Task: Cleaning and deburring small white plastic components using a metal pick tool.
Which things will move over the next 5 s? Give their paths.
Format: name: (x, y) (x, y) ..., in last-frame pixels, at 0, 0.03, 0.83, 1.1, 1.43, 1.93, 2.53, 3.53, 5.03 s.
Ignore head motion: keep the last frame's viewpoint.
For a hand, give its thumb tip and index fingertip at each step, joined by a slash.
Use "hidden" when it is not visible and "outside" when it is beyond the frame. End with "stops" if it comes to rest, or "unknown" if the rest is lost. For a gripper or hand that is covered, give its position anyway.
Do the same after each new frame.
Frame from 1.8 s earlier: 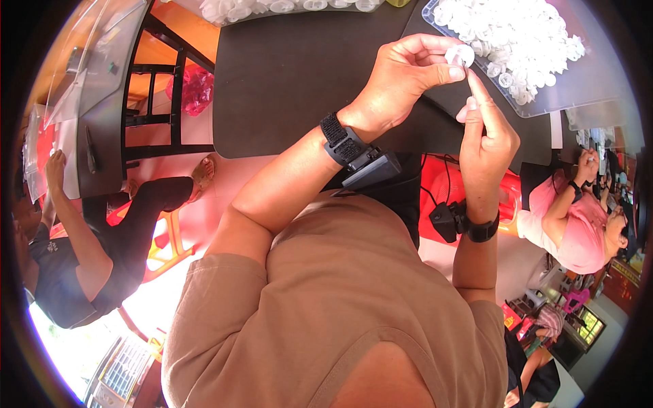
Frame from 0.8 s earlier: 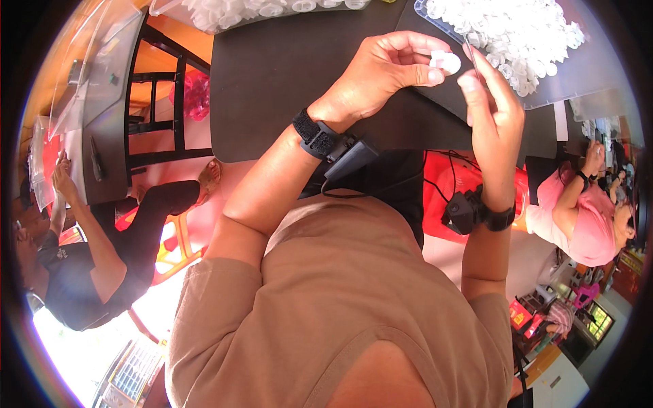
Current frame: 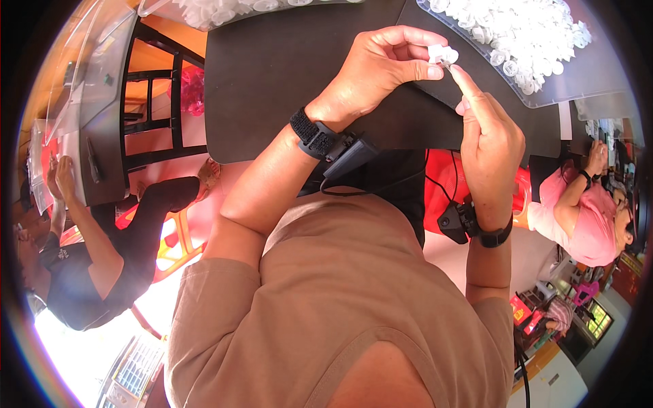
thin metal pick tool: (455, 75) (455, 75) (440, 70) (435, 69) (433, 67) (481, 82) (453, 61) (448, 56) (443, 48)
small white plastic component: (443, 55) (443, 55) (437, 57) (432, 59) (431, 57) (436, 43) (437, 44) (436, 41) hidden
left hand: (438, 71)/(444, 44) (438, 71)/(444, 44) (432, 72)/(437, 47) (429, 73)/(432, 50) (428, 70)/(432, 48) (427, 50)/(436, 26) stops
right hand: (469, 105)/(456, 69) (469, 105)/(456, 70) (470, 105)/(451, 70) (464, 104)/(446, 72) (464, 101)/(450, 73) (490, 104)/(479, 74) (477, 102)/(460, 61) (473, 94)/(457, 58) (469, 83)/(455, 54)

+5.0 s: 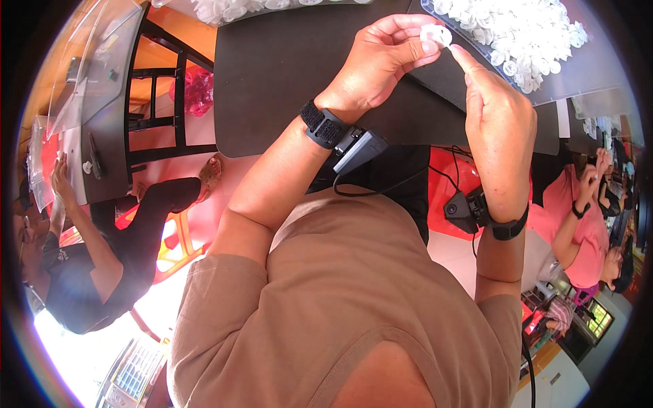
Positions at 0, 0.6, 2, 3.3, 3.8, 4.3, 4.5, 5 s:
right hand: (473, 81)/(460, 53) (476, 86)/(459, 53) (482, 84)/(464, 59) (485, 88)/(465, 55) (487, 91)/(469, 58) (480, 84)/(463, 54) stops

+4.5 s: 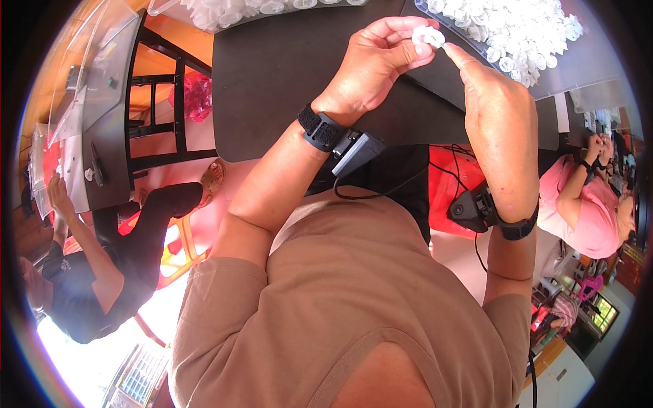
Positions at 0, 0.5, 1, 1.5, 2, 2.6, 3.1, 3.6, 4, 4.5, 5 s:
thin metal pick tool: (443, 47) (445, 44) (444, 46) (444, 48) (464, 58) (467, 55) (461, 54) (451, 60) (459, 64) (485, 71) (468, 67)
small white plastic component: (428, 38) (427, 35) (429, 37) (430, 39) (438, 37) (451, 36) (452, 43) (445, 50) (451, 51) (474, 38) (420, 3)
right hand: (472, 79)/(454, 52) (475, 78)/(457, 51) (474, 78)/(456, 53) (474, 83)/(456, 53) (474, 76)/(463, 50) (492, 92)/(480, 60) (484, 92)/(472, 60) (477, 98)/(463, 71) (476, 99)/(473, 72) (486, 83)/(484, 57) (456, 71)/(454, 55)

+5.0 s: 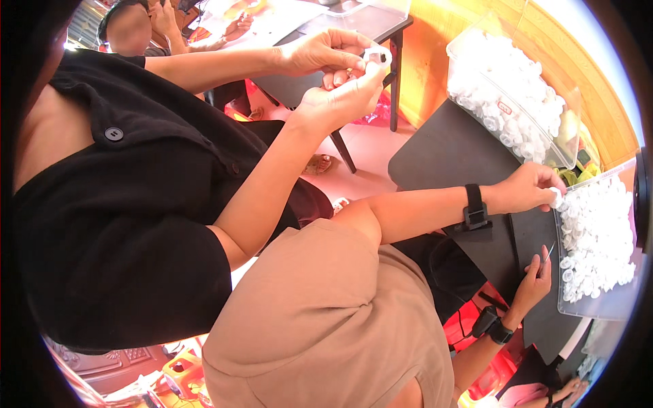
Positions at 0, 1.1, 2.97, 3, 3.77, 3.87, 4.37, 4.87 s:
thin metal pick tool: (546, 259) (549, 253) (547, 258) (547, 258) (548, 258) (549, 257) (549, 250) (543, 238)
small white plastic component: (556, 198) (528, 197) (531, 201) (531, 201) (534, 200) (533, 200) (534, 208) (536, 215)
left hand: (557, 198)/(560, 197) (526, 203)/(535, 195) (528, 207)/(536, 194) (528, 207)/(536, 194) (530, 209)/(537, 193) (529, 209)/(537, 194) (531, 213)/(537, 201) (534, 219)/(537, 210)
right hand: (538, 256)/(545, 245) (544, 249)/(548, 240) (544, 251)/(548, 242) (544, 251)/(548, 242) (545, 250)/(549, 242) (545, 250)/(549, 242) (544, 248)/(548, 240) (536, 229)/(544, 219)

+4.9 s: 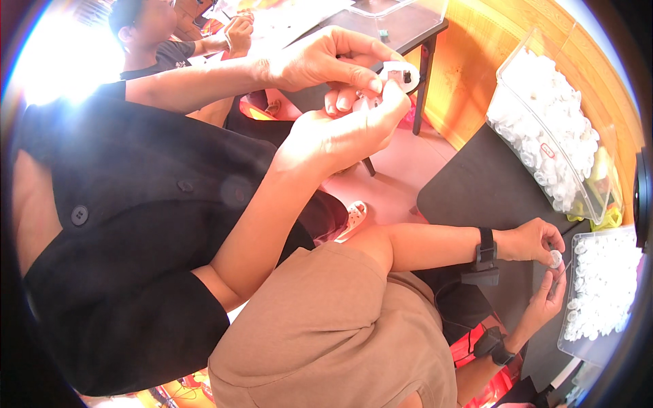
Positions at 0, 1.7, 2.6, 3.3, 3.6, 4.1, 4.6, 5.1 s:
thin metal pick tool: (557, 280) (568, 133) (584, 275) (602, 283) (590, 292) (582, 277) (585, 267) (576, 254)
small white plastic component: (555, 259) hidden hidden hidden hidden hidden (583, 253) (583, 253)
white plastic component with black insert: (400, 76) (532, 127) (565, 274) (581, 277) (580, 272) (576, 257) (576, 240) (573, 241)
left hand: (553, 264)/(557, 252) (545, 241)/(554, 235) (564, 265)/(570, 265) (576, 277)/(584, 267) (573, 278)/(583, 265) (570, 260)/(582, 244) (570, 245)/(579, 233) (568, 242)/(576, 231)
right hand: (553, 272)/(562, 261) (506, 115)/(504, 99) (572, 284)/(574, 272) (589, 280)/(592, 272) (587, 279)/(590, 273) (576, 266)/(575, 262) (578, 274)/(579, 263) (572, 281)/(579, 259)

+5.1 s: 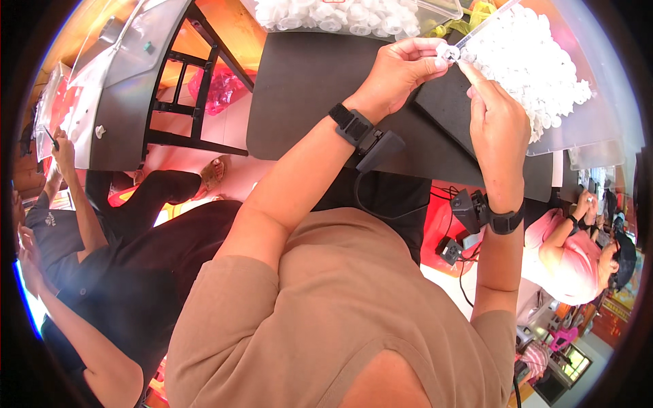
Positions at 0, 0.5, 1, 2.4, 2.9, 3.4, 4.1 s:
thin metal pick tool: (459, 62) (452, 63) (452, 64) (457, 66) (470, 59) (512, 71) (503, 76)
white plastic component with black insert: (448, 55) (447, 57) (449, 59) (452, 62) (458, 55) (498, 59) (500, 65)
left hand: (441, 61)/(444, 44) (443, 64)/(443, 46) (443, 67)/(444, 49) (445, 64)/(453, 53) (448, 59)/(457, 43) (488, 69)/(499, 49) (493, 76)/(498, 57)
right hand: (479, 91)/(468, 64) (475, 89)/(464, 70) (477, 87)/(468, 75) (487, 93)/(471, 67) (509, 96)/(485, 63) (543, 124)/(521, 77) (531, 121)/(514, 80)

